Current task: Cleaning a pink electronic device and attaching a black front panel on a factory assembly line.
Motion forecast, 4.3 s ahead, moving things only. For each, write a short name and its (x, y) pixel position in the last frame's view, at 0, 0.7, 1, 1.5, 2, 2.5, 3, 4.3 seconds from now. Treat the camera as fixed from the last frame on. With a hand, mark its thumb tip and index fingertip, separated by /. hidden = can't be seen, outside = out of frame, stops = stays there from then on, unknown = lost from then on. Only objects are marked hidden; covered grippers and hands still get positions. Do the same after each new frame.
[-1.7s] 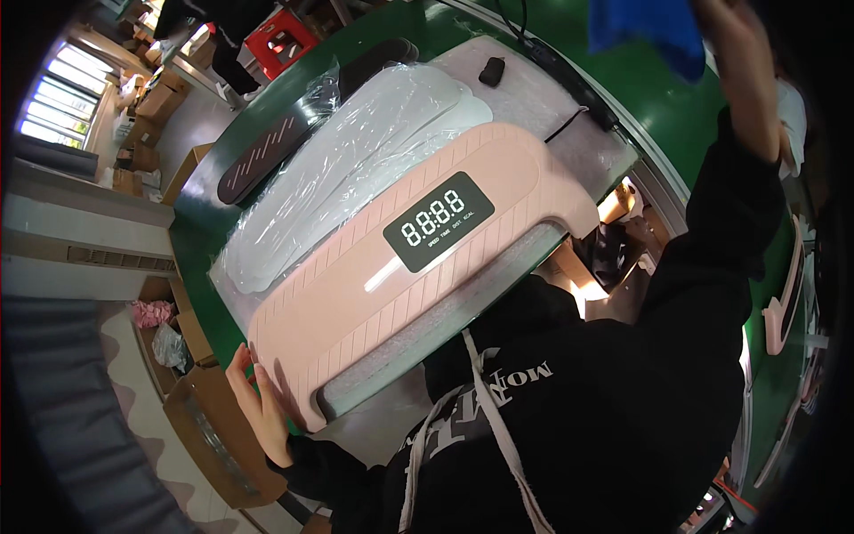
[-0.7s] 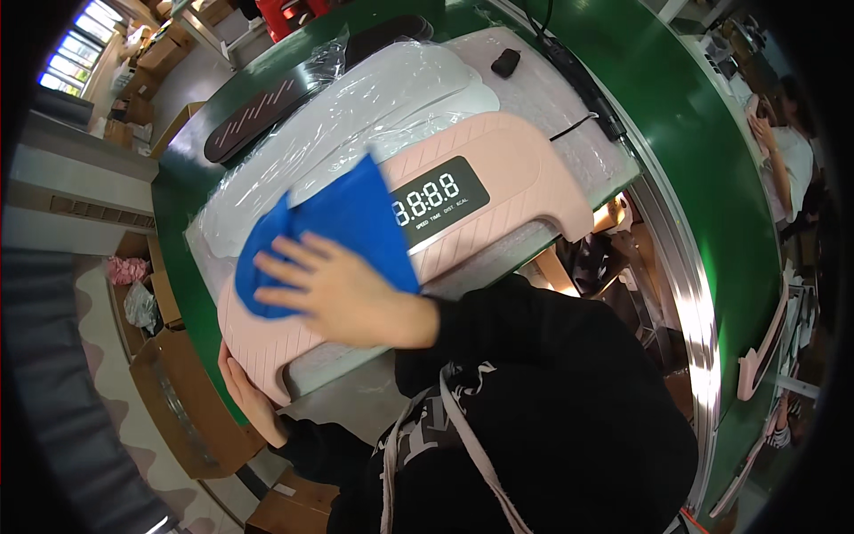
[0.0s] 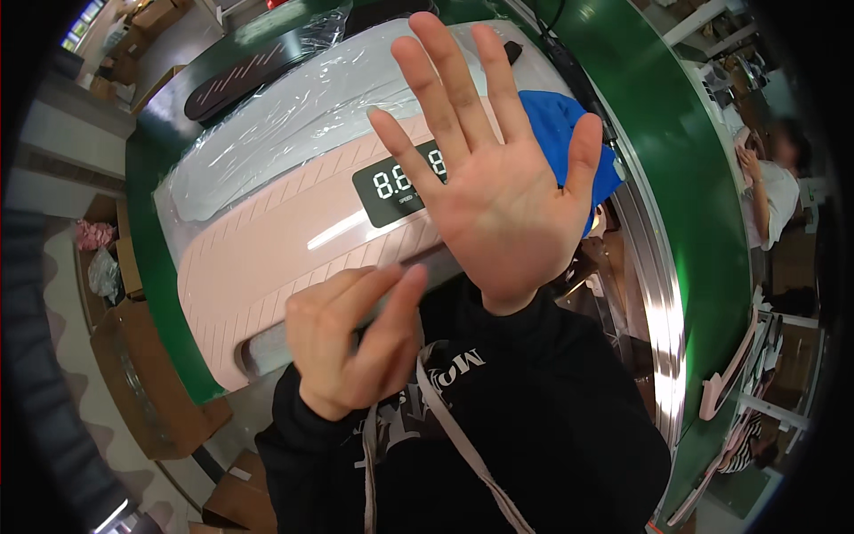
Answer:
blue cleaning cloth: (567, 144) (567, 144) (567, 144) (567, 144) (446, 159) (231, 281) (570, 90) (520, 110)
black front panel with diagonal slots: (287, 51) (287, 51) (287, 51) (287, 51) (287, 51) (287, 51) (287, 51) (134, 27)
left hand: (386, 307)/(408, 271) (466, 271)/(486, 208) (466, 268)/(488, 210) (306, 311)/(296, 290) (184, 339)/(191, 323) (183, 366)/(182, 349) (185, 329)/(188, 321) unknown
right hand: (603, 113)/(485, 27) (600, 131)/(493, 41) unknown

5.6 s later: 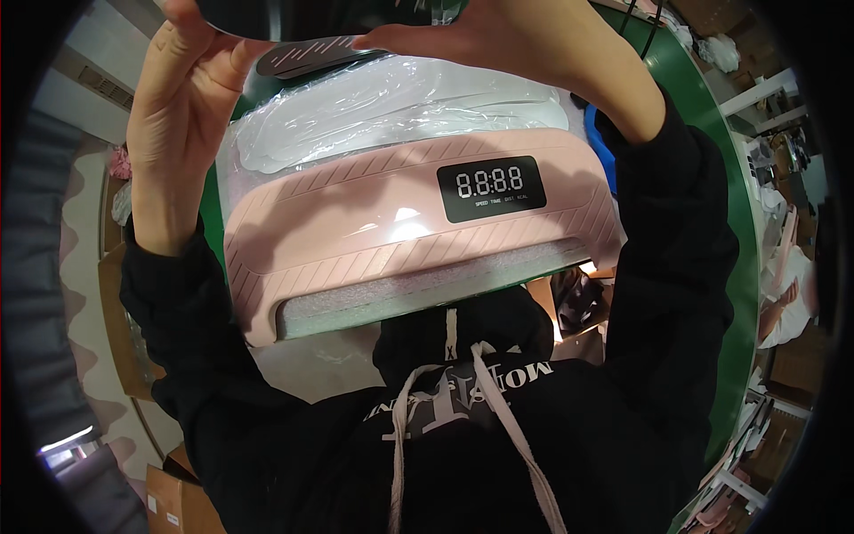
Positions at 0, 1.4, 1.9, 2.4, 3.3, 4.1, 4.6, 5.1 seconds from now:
black front panel with diagonal slots: (320, 16) hidden (555, 330) (470, 390) (427, 260) (444, 283) (455, 286) (518, 316)
left hand: (138, 62)/(146, 40) (209, 136)/(208, 126) (413, 357)/(402, 338) (272, 375)/(258, 365) (223, 273)/(232, 285) (234, 267)/(239, 278) (239, 268)/(240, 282) unknown

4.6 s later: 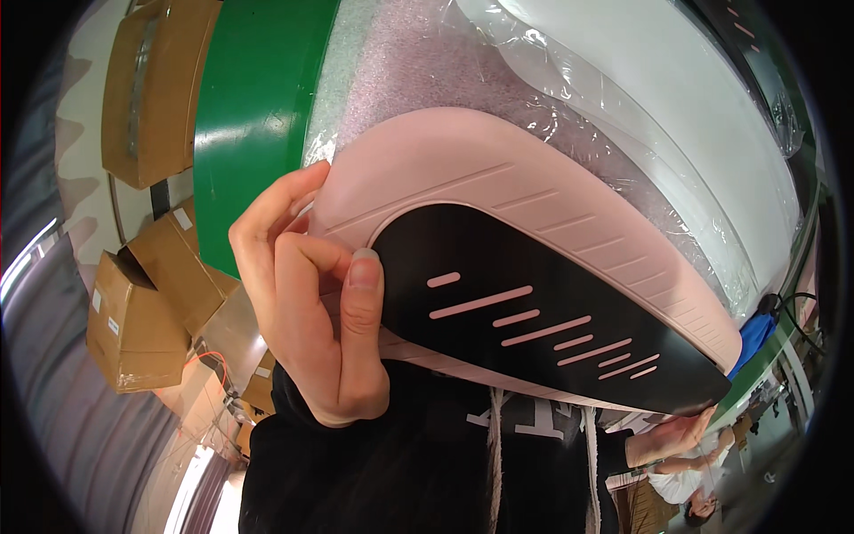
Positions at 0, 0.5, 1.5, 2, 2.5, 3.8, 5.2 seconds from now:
black front panel with diagonal slots: (560, 314) (556, 319) (566, 345) (552, 327) (575, 321) (576, 292) (577, 310)

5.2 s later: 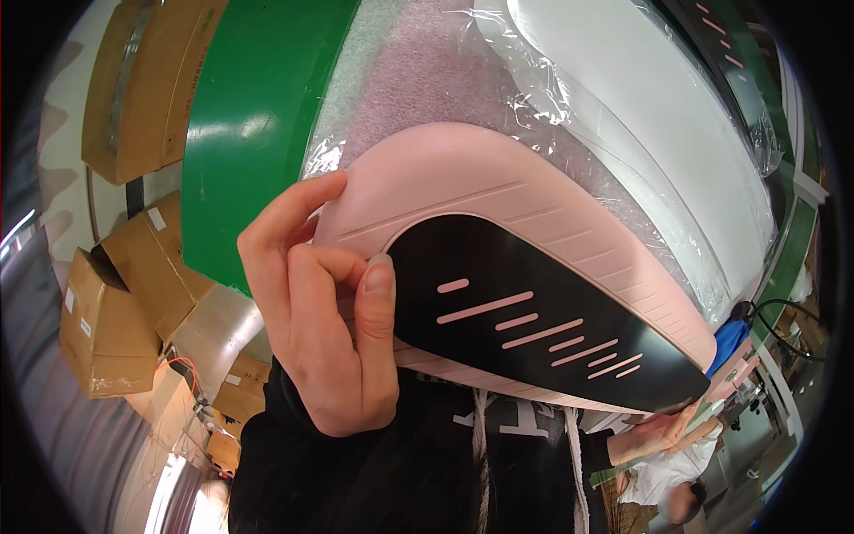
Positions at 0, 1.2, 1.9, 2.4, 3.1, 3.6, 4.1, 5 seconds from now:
black front panel with diagonal slots: (554, 315) (553, 316) (550, 316) (537, 331) (575, 351) (571, 347) (541, 340) (540, 321)
left hand: (371, 270)/(362, 281) (372, 267)/(362, 283) (359, 264)/(356, 277) (353, 269)/(351, 282) (341, 245)/(353, 258) (345, 247)/(355, 263) (341, 267)/(348, 268) (370, 256)/(348, 278)

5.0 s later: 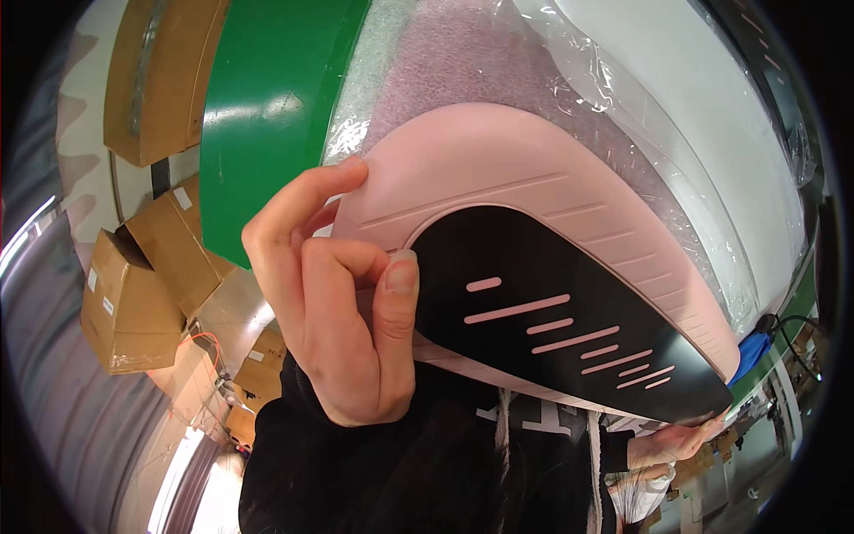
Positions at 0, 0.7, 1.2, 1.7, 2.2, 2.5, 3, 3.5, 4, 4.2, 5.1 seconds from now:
black front panel with diagonal slots: (574, 318) (577, 319) (580, 319) (564, 324) (526, 345) (509, 346) (504, 339) (520, 332) (538, 337) (546, 338) (599, 354)
left hand: (409, 252)/(384, 273) (392, 260)/(377, 270) (392, 263)/(377, 273) (386, 254)/(377, 266) (386, 254)/(384, 265) (369, 254)/(377, 261) (345, 242)/(368, 255) (335, 234)/(356, 241) (327, 228)/(308, 146) (316, 224)/(308, 150) (315, 212)/(295, 141)
right hand: (717, 425)/(731, 409) (713, 436)/(728, 417) (714, 430)/(724, 413) (715, 427)/(725, 409) (710, 422)/(721, 405) (707, 421)/(718, 404) (703, 416)/(696, 409) (702, 411)/(692, 408) (702, 407)/(693, 407) (701, 407)/(693, 406) (695, 405)/(688, 409)

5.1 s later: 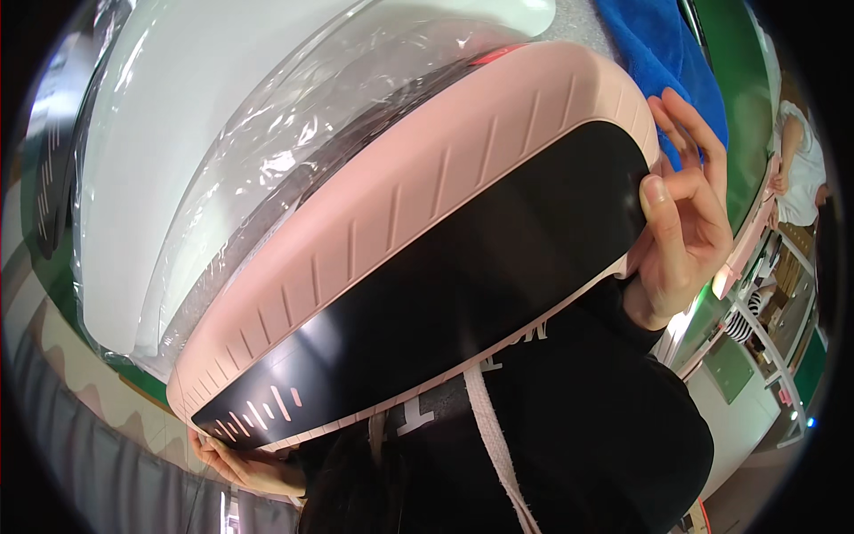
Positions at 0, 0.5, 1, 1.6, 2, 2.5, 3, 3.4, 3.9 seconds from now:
black front panel with diagonal slots: (434, 294) (451, 270) (430, 275) (423, 281) (400, 262) (302, 230) (284, 239) stops
left hand: (203, 441)/(192, 424) (199, 446)/(188, 427) (193, 445)/(182, 428) (193, 445)/(182, 428) (194, 440)/(180, 424) (181, 399)/(174, 386) (180, 393)/(180, 381) (182, 397)/(189, 391) (182, 402)/(186, 394)
right hand: (648, 181)/(647, 195) (635, 189)/(636, 204) (597, 204)/(609, 218) (590, 208)/(607, 222) (586, 183)/(629, 187) (488, 164)/(552, 124) (259, 88)/(298, 56) (332, 234)/(381, 230) (185, 181)/(217, 154)

